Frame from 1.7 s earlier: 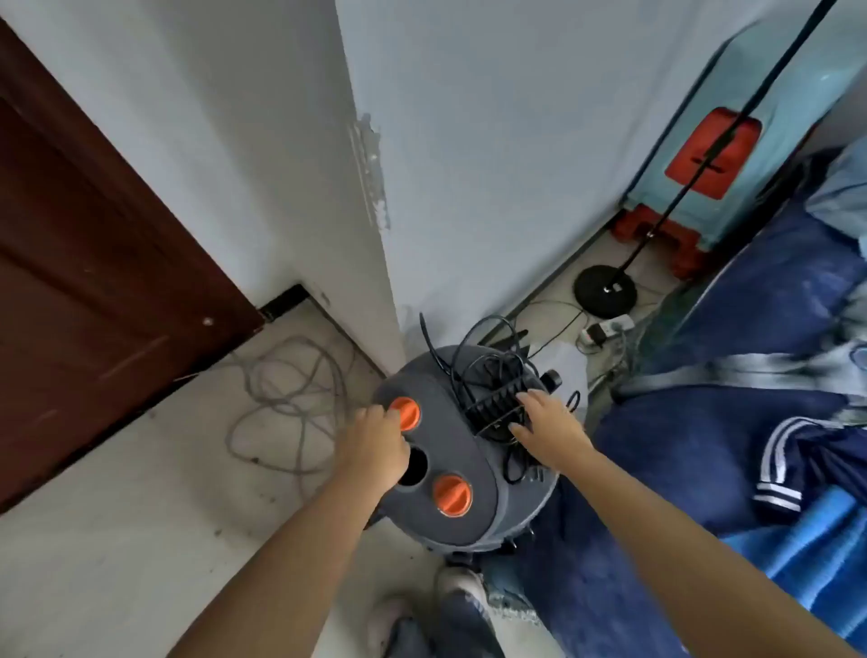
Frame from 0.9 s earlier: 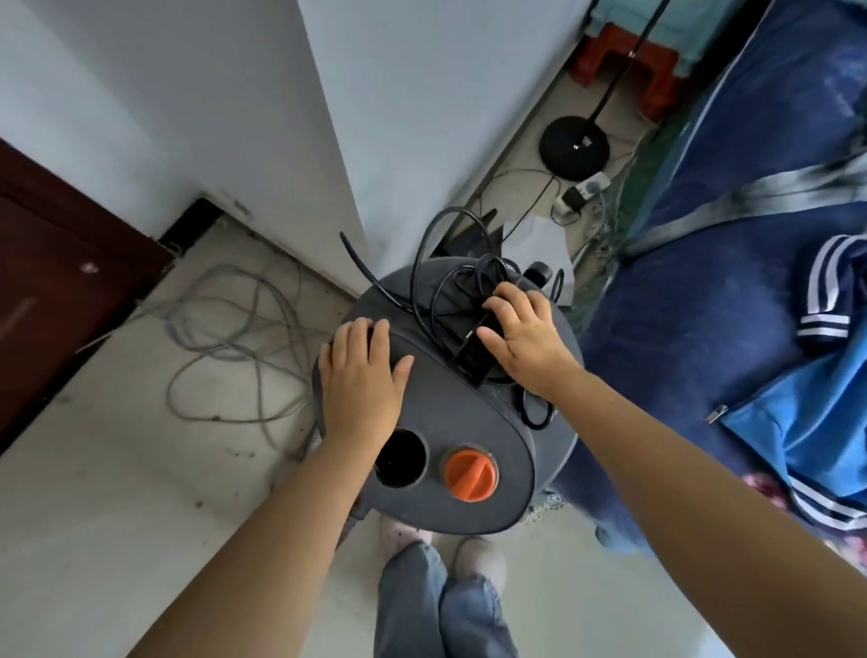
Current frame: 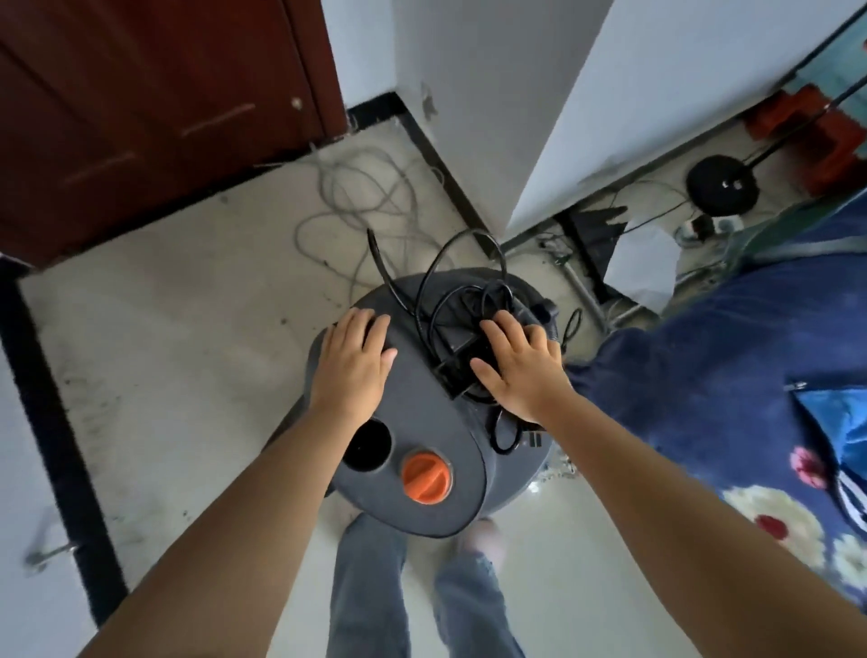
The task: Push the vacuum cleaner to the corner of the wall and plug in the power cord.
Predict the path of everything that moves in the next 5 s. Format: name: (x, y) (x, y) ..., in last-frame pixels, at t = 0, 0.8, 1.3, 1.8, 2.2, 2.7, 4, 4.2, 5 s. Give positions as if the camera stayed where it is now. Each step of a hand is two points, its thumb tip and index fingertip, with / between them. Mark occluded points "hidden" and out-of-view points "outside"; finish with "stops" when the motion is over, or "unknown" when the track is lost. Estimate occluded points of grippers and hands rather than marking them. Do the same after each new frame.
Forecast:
gray canister vacuum cleaner: (431, 403) (372, 644) outside outside outside outside outside outside hidden
left hand: (388, 349)/(374, 336) (321, 622)/(267, 571) outside outside outside outside outside unknown
right hand: (477, 358)/(483, 315) (406, 604)/(367, 520) outside outside outside outside outside outside unknown

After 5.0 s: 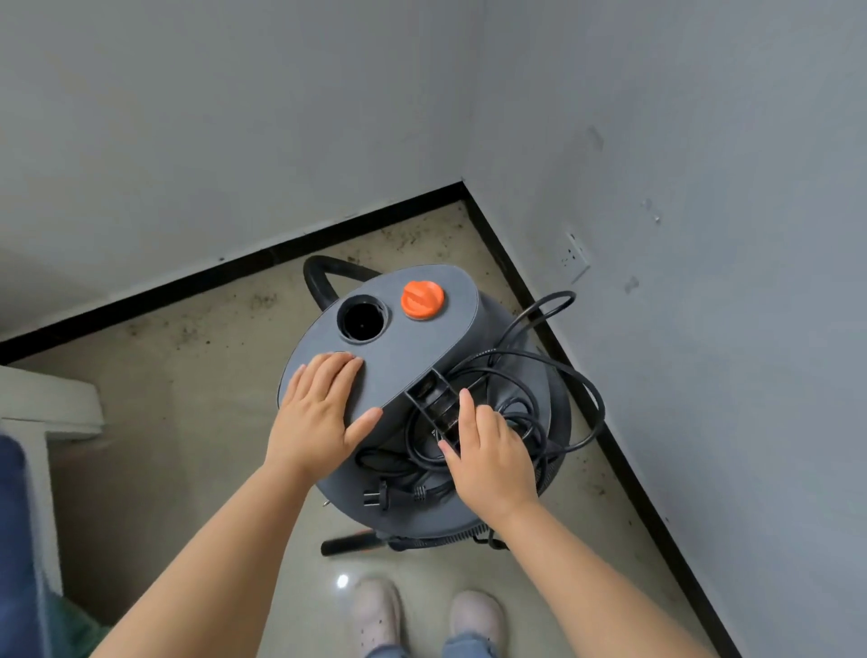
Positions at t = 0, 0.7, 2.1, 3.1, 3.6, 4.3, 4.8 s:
gray canister vacuum cleaner: (417, 403) (376, 388) (347, 400) (365, 575) outside outside outside
black power cord with plug: (501, 400) (501, 400) (501, 400) (501, 400) (501, 400) (501, 400) (314, 572)
left hand: (378, 385)/(347, 368) (356, 423)/(310, 414) (368, 408)/(340, 351) (349, 566)/(322, 513) outside outside outside
right hand: (443, 434)/(471, 386) (436, 429)/(431, 363) (452, 366)/(435, 324) (472, 535)/(437, 483) (404, 634)/(364, 575) (458, 610)/(439, 580) (376, 554)/(307, 587)

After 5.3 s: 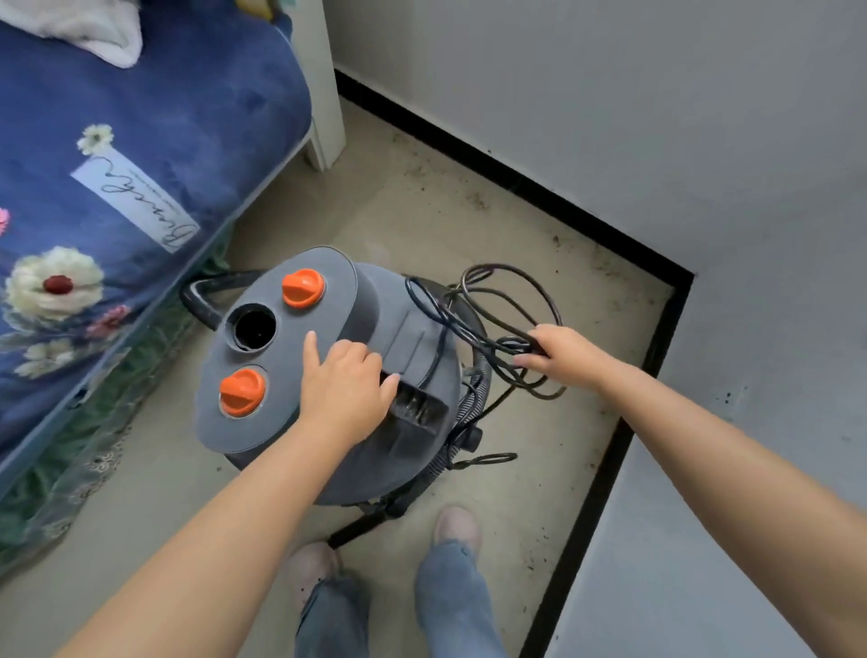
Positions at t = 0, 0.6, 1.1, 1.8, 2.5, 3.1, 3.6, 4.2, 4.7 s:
gray canister vacuum cleaner: (339, 383) (377, 393) (377, 393) (377, 393) (340, 390) (152, 564) outside outside outside
black power cord with plug: (493, 332) (553, 378) (603, 391) (781, 349) (430, 377) (294, 468) (234, 607) outside outside
left hand: (391, 363)/(376, 354) (465, 317)/(453, 326) (602, 246)/(610, 268) (807, 180)/(825, 206) (389, 365)/(373, 353) (221, 491)/(198, 509) (148, 640)/(115, 650) outside (590, 468)/(599, 486)
right hand: (510, 356)/(525, 358) (597, 391)/(580, 385) (660, 423)/(666, 405) (749, 294)/(713, 287) (429, 393)/(421, 377) (290, 471)/(292, 468) (227, 629)/(231, 604) outside (715, 621)/(706, 651)

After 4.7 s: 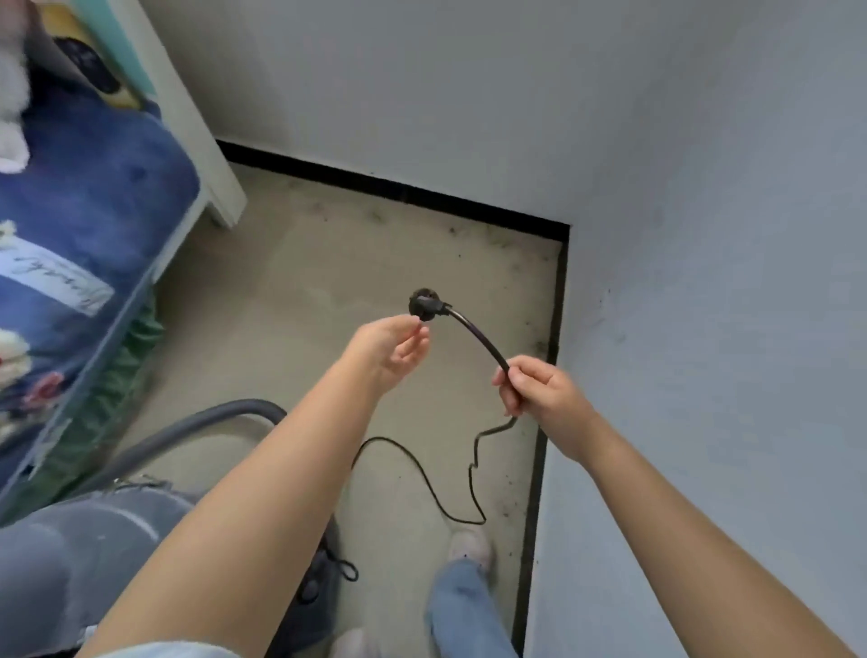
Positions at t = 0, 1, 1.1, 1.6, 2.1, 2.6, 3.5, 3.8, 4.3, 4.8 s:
black power cord with plug: (494, 421) (574, 283) (577, 275) (584, 254) (537, 257) (542, 295) (536, 301) (534, 300) (536, 298) (427, 331)
left hand: (418, 314)/(421, 320) (562, 230)/(562, 226) (569, 233)/(570, 233) (593, 148)/(601, 134) (594, 145)/(602, 152) (626, 234)/(658, 222) (636, 257)/(654, 241) (635, 257)/(652, 241) (642, 257)/(660, 242) (612, 248)/(611, 248)
right hand: (497, 371)/(491, 387) (571, 253)/(571, 265) (583, 245)/(577, 251) (623, 223)/(614, 220) (584, 238)/(578, 239) (595, 289)/(586, 287) (612, 299)/(606, 312) (615, 302)/(607, 311) (617, 300)/(603, 294) (598, 295)/(597, 310)

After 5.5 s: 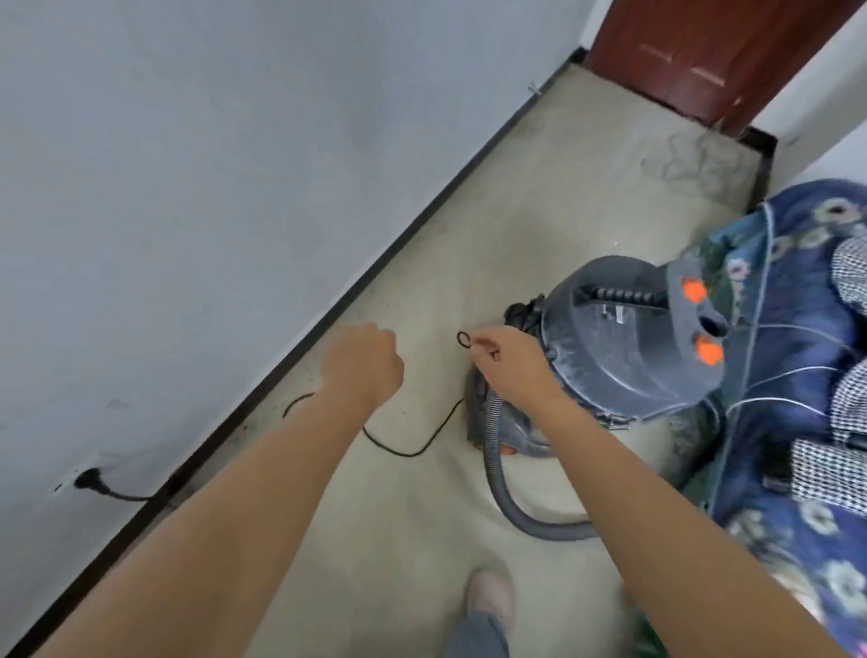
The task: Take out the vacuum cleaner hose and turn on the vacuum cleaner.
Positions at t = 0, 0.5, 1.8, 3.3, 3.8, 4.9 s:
ribbed vacuum hose with nozzle: (504, 495) (504, 495) (487, 472) (483, 445) (501, 471) (609, 452)
left hand: (387, 342)/(379, 343) (587, 333)/(568, 334) (540, 343)/(533, 349) (521, 471)/(509, 446) (511, 537)/(506, 504) (548, 411)/(558, 414)
right hand: (474, 342)/(468, 340) (736, 355)/(719, 359) (619, 288)/(621, 284) (568, 363)/(561, 365) (546, 397)/(555, 402) (781, 524)/(725, 499)

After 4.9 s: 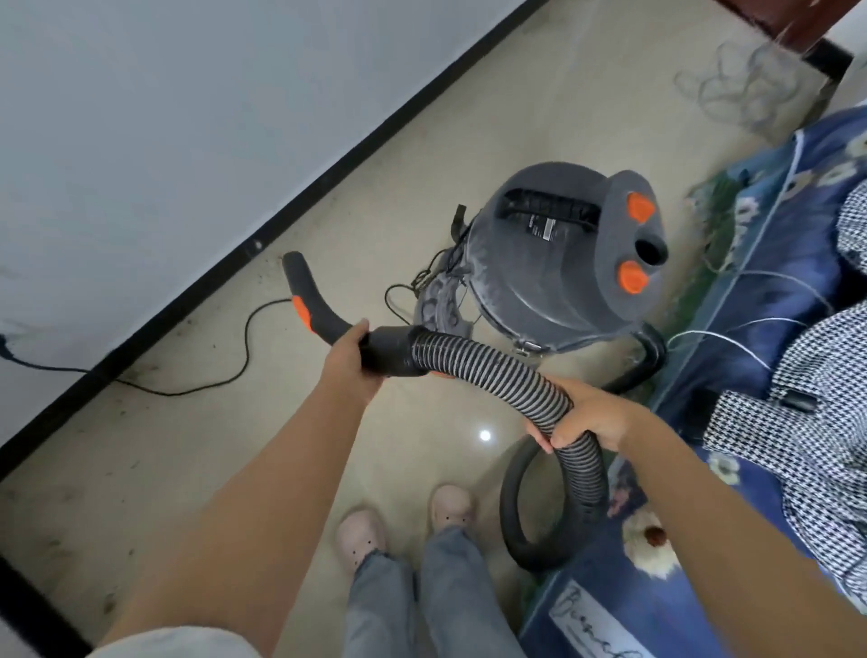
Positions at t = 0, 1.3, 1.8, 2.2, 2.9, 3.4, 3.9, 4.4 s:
gray canister vacuum cleaner: (558, 258) (551, 249) (546, 269) (523, 242) (521, 251) (515, 251) (535, 254) (535, 259)
ribbed vacuum hose with nozzle: (522, 387) (547, 284) (551, 294) (453, 295) (389, 293) (398, 283) (468, 288) (496, 310)
left hand: (380, 323)/(396, 329) (437, 201)/(438, 223) (463, 195)/(460, 214) (410, 193)/(400, 214) (369, 206)/(360, 218) (400, 196)/(391, 207) (487, 215)/(472, 221) (490, 237)/(472, 243)
right hand: (559, 452)/(525, 425) (673, 325)/(588, 278) (591, 309)/(585, 295) (476, 218)/(483, 184) (465, 176)/(481, 155) (536, 136)/(556, 142) (540, 171)/(554, 175) (554, 163)/(568, 183)

